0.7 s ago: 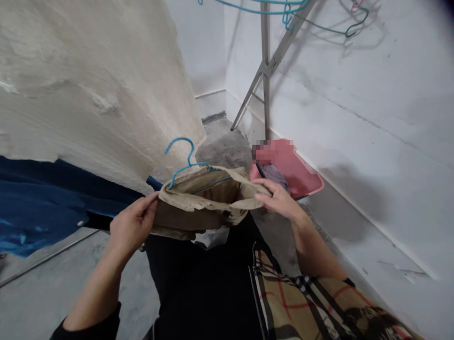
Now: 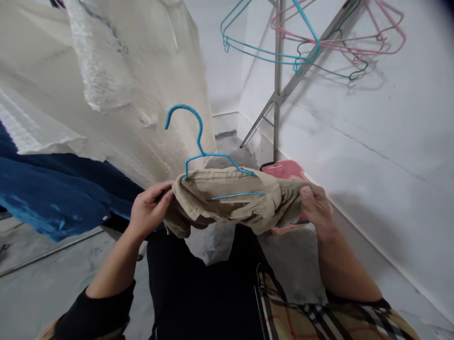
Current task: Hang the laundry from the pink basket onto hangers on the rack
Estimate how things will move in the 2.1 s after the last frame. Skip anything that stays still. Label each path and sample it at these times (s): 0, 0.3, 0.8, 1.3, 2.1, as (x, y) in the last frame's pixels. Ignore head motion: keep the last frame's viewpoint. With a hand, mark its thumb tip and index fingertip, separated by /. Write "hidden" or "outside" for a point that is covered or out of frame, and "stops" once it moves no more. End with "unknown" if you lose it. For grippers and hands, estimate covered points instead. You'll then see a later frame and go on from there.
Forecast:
khaki collared shirt: (238, 203) (262, 212) (251, 221) (271, 206) (234, 77)
blue wire hanger: (206, 157) (231, 143) (212, 163) (246, 134) outside
left hand: (173, 192)/(177, 185) (181, 183)/(181, 174) (195, 180)/(194, 172) (187, 182)/(190, 178) (193, 195)/(195, 186)
right hand: (299, 189)/(284, 192) (353, 182)/(327, 180) (329, 202)/(312, 196) (362, 190)/(340, 193) outside

